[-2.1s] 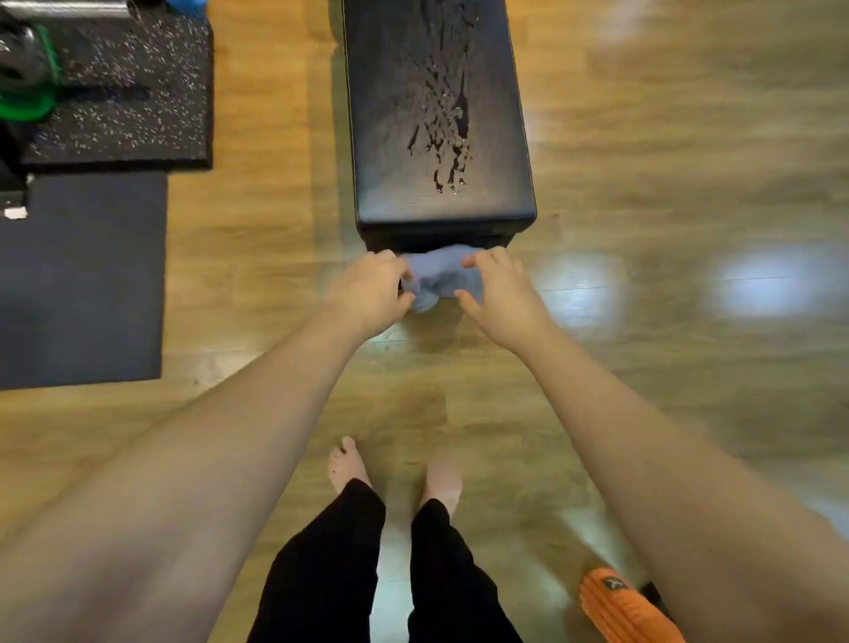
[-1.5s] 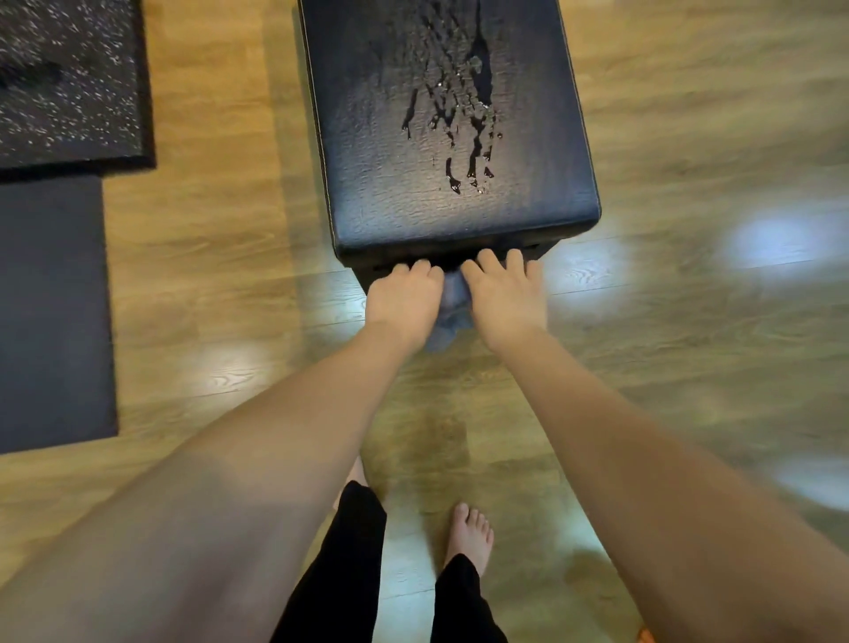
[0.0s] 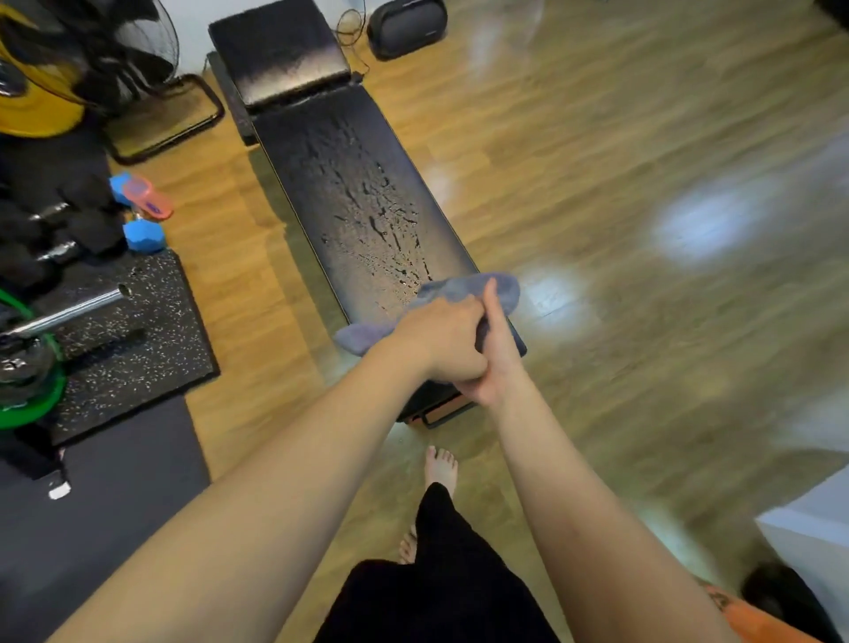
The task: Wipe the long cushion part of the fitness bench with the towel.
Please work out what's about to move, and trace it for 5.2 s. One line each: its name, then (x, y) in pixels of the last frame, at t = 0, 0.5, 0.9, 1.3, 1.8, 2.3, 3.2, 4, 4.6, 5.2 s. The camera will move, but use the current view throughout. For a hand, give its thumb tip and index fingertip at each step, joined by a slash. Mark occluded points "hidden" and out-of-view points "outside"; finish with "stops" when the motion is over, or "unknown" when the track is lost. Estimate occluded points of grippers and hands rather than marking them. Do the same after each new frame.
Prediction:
blue-gray towel: (444, 298) (483, 313) (486, 279) (421, 343) (451, 334) (464, 326) (416, 349) (409, 355) (451, 322) (475, 291)
left hand: (475, 353)/(480, 327) (446, 312)/(451, 320) (353, 282)/(354, 297) (352, 302)/(356, 328) (362, 312)/(362, 325) (361, 292)/(360, 324) (363, 293)/(372, 330) (366, 293)/(383, 327) (359, 286)/(346, 300) (355, 285)/(340, 301)
right hand: (491, 280)/(439, 299) (500, 301)/(485, 308) (450, 320)/(467, 290) (394, 354)/(430, 340) (435, 332)/(465, 319) (412, 346)/(441, 329) (387, 368)/(408, 345) (378, 371)/(400, 351) (414, 327)/(438, 318) (450, 285)/(468, 281)

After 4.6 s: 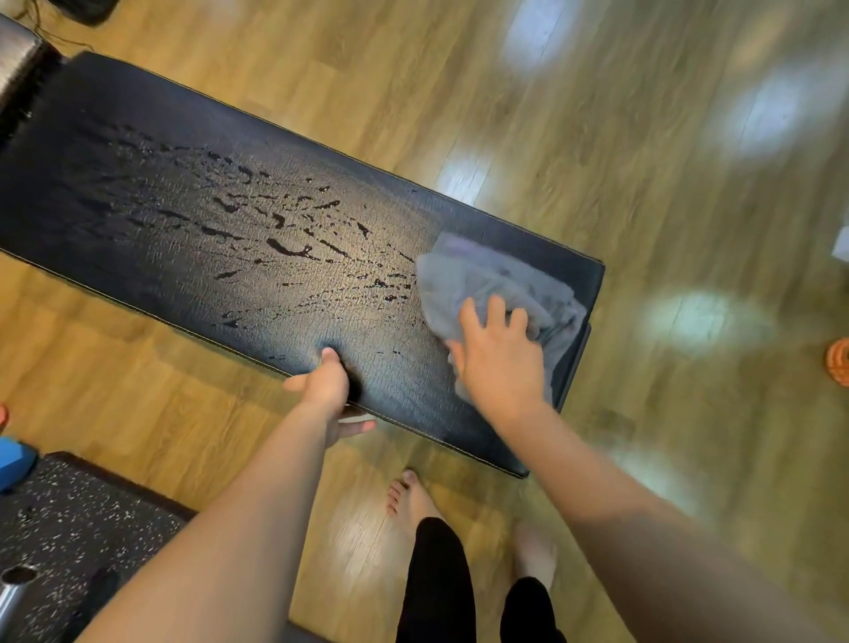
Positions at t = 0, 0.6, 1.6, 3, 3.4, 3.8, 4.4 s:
blue-gray towel: (499, 305) (498, 239) (437, 379) (409, 365) (424, 220) (362, 380) (349, 265)
left hand: (335, 349)/(329, 376) (328, 351)/(322, 382) (330, 354)/(341, 387) (342, 366)/(354, 386) (180, 288)/(258, 308) (182, 283)/(256, 305) (178, 311)/(209, 350)
right hand: (454, 347)/(476, 312) (455, 255)/(475, 232) (419, 437)/(419, 391) (385, 425)/(386, 374) (387, 248)/(403, 218) (350, 431)/(343, 384) (315, 309)/(327, 270)

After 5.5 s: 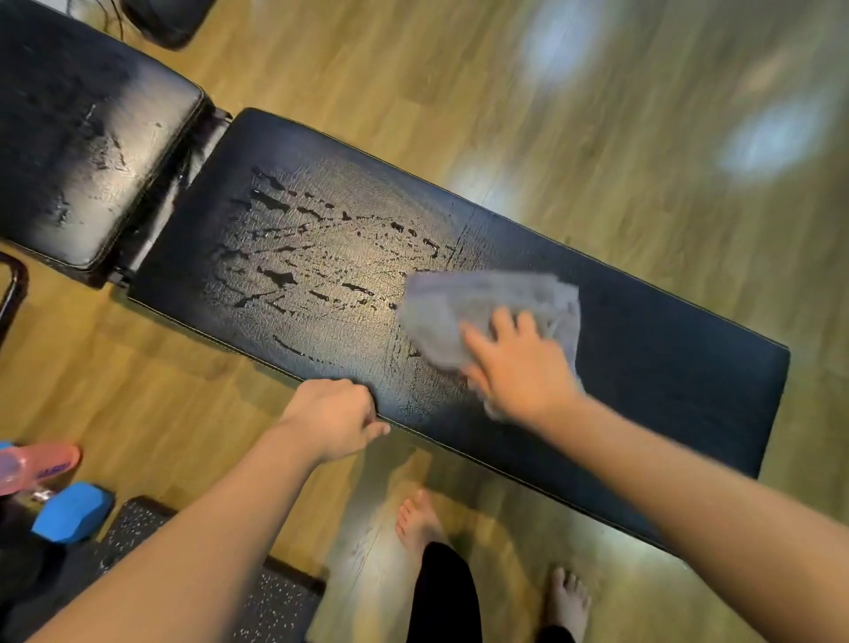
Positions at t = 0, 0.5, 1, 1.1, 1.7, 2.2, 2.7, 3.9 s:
blue-gray towel: (494, 327) (464, 421) (508, 235) (482, 284) (475, 226) (421, 382) (417, 280) (381, 224)
left hand: (392, 420)/(352, 429) (370, 413)/(350, 429) (390, 418)/(353, 435) (390, 418)/(354, 434) (390, 419)/(350, 436) (315, 384)/(313, 417) (223, 330)/(258, 362) (180, 314)/(211, 315)
right hand: (470, 369)/(475, 327) (440, 484)/(442, 432) (460, 246)/(483, 223) (438, 326)/(457, 294) (425, 239)/(446, 212) (402, 442)/(401, 390) (378, 321)/(392, 284) (351, 255)/(369, 226)

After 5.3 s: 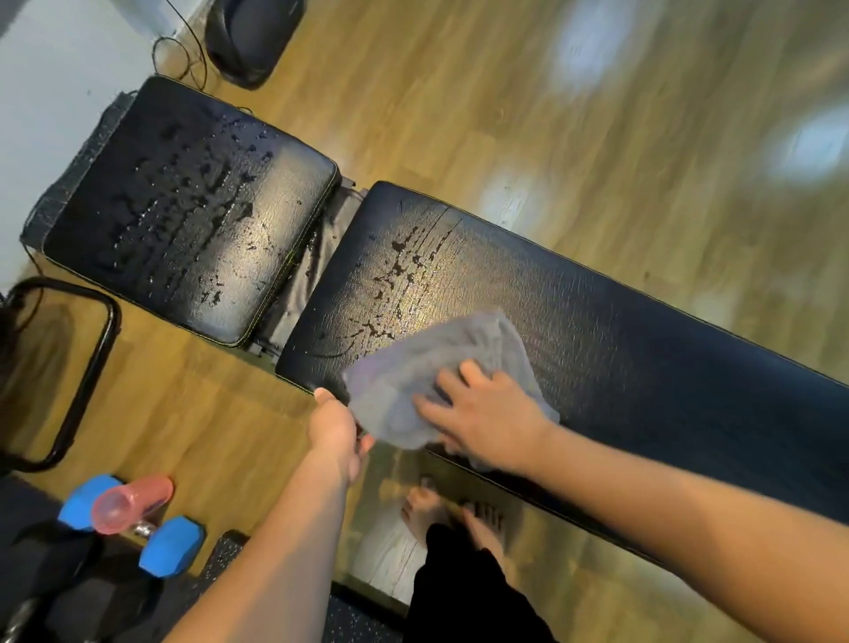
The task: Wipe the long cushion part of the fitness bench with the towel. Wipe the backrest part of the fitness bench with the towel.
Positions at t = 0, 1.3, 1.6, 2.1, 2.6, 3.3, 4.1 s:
blue-gray towel: (444, 382) (366, 339) (365, 310) (321, 347) (380, 207) (320, 265) (327, 226)
left hand: (324, 389)/(358, 392) (254, 358)/(307, 375) (248, 358)/(300, 383) (241, 357)/(302, 377) (234, 352)/(302, 384) (227, 350)/(290, 376) (224, 343)/(274, 359)
right hand: (442, 431)/(431, 398) (347, 386)/(346, 350) (358, 360)/(351, 326) (293, 390)/(298, 385) (343, 241)/(351, 200) (287, 295)/(298, 266) (266, 271)/(318, 236)

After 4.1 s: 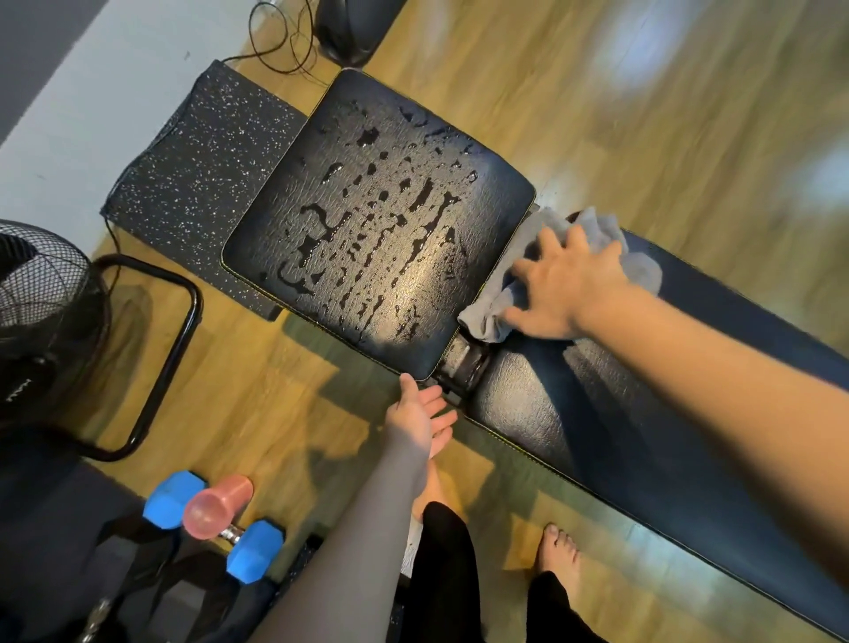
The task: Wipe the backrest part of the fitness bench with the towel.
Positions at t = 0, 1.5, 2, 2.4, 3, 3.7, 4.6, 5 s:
blue-gray towel: (557, 268) (560, 320) (578, 283) (576, 246) (376, 278) (445, 174) (430, 143) (348, 294)
left hand: (408, 376)/(444, 393) (390, 380)/(437, 383) (358, 378)/(407, 388) (301, 341)/(335, 349) (256, 259)/(300, 276) (242, 258)/(286, 281) (251, 261)/(297, 278) (241, 249)/(307, 274)
right hand: (489, 312)/(524, 271) (528, 382)/(546, 354) (527, 338)/(566, 242) (543, 267)/(598, 216) (321, 329)/(361, 244) (413, 204)/(442, 135) (394, 155)/(425, 96) (320, 335)/(312, 275)

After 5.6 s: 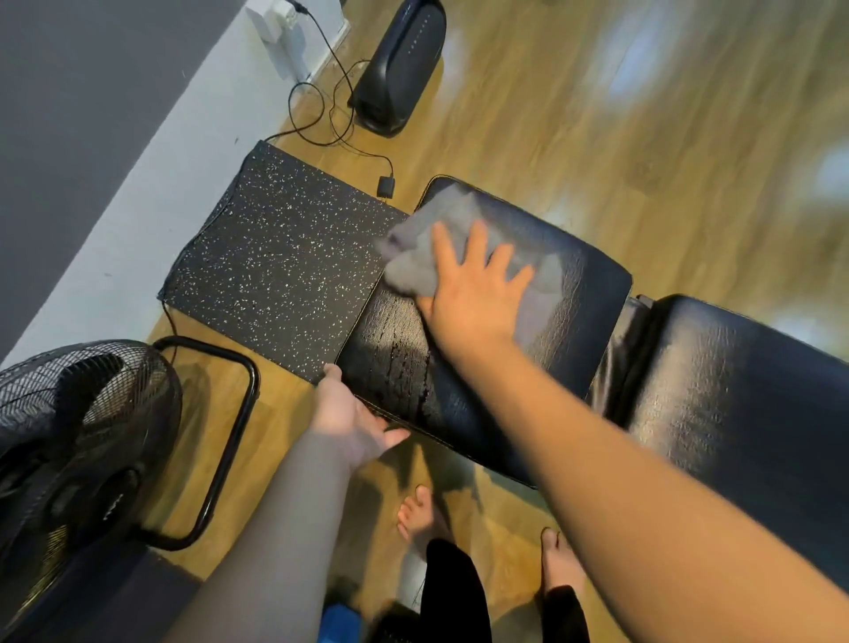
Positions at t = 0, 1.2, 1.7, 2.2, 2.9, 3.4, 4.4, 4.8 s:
blue-gray towel: (471, 265) (453, 385) (445, 303) (438, 431) (449, 422) (511, 223) (555, 250) (399, 313)
left hand: (336, 361)/(386, 371) (335, 343)/(336, 345) (284, 304)/(338, 325) (296, 307)/(367, 303) (296, 307)/(349, 311) (299, 311)/(356, 316) (292, 314)/(349, 323) (282, 314)/(346, 313)
right hand: (422, 297)/(442, 231) (455, 421)/(416, 375) (416, 342)/(414, 283) (425, 490)/(409, 406) (437, 471)/(410, 414) (469, 237)/(503, 183) (524, 271)/(548, 212) (378, 349)/(371, 295)

